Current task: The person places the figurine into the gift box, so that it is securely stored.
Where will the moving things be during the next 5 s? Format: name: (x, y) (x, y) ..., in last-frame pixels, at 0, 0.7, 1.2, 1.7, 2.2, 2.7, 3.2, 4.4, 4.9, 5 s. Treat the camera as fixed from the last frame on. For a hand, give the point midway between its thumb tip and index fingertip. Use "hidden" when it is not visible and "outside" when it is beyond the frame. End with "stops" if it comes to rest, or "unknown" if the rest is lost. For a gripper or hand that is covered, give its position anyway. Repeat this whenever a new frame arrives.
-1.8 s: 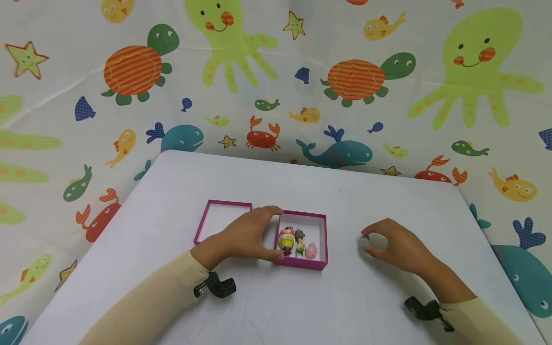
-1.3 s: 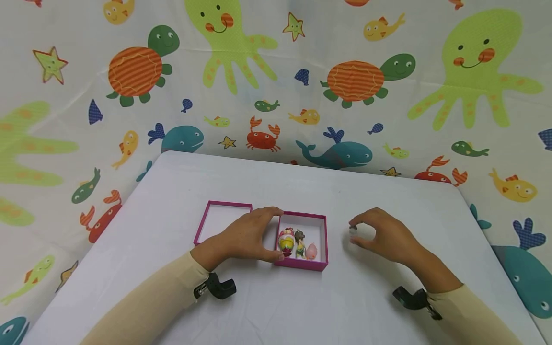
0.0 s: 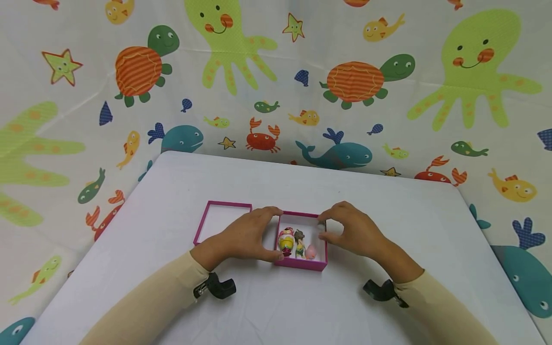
small gray figurine: (322, 228) (310, 232) stops
right hand: (314, 232) (303, 235) (302, 236) (304, 239) (306, 228) (282, 226) (257, 234) (223, 231) (233, 226) (234, 227)

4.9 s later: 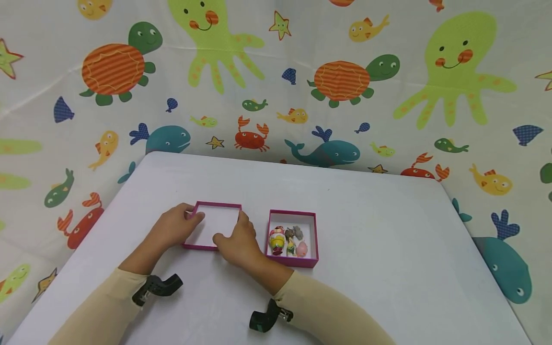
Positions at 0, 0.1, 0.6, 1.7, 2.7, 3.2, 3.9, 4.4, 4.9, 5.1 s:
magenta gift box lid: (213, 226) (212, 227) (208, 230) (207, 222) (209, 215) (210, 210) (209, 207) (212, 204) (220, 202) (222, 202)
left hand: (192, 213) (191, 213) (189, 213) (178, 199) (177, 198) (178, 202) (183, 202) (182, 204) (188, 210) (190, 212)
right hand: (223, 224) (224, 224) (222, 228) (222, 218) (222, 213) (225, 208) (228, 208) (229, 206) (233, 210) (236, 215)

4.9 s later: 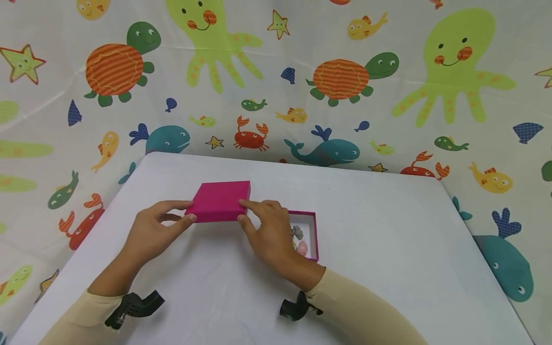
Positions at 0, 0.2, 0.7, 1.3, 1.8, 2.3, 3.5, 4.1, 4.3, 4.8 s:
magenta gift box lid: (219, 201) (221, 201) (228, 205) (236, 206) (247, 209) (256, 211) (274, 216) (283, 221) (286, 224) (290, 228)
left hand: (187, 210) (189, 212) (195, 218) (203, 224) (214, 229) (224, 231) (245, 238) (253, 243) (256, 245) (260, 250)
right hand: (232, 209) (235, 214) (242, 223) (252, 226) (265, 230) (275, 234) (294, 240) (303, 245) (305, 247) (310, 251)

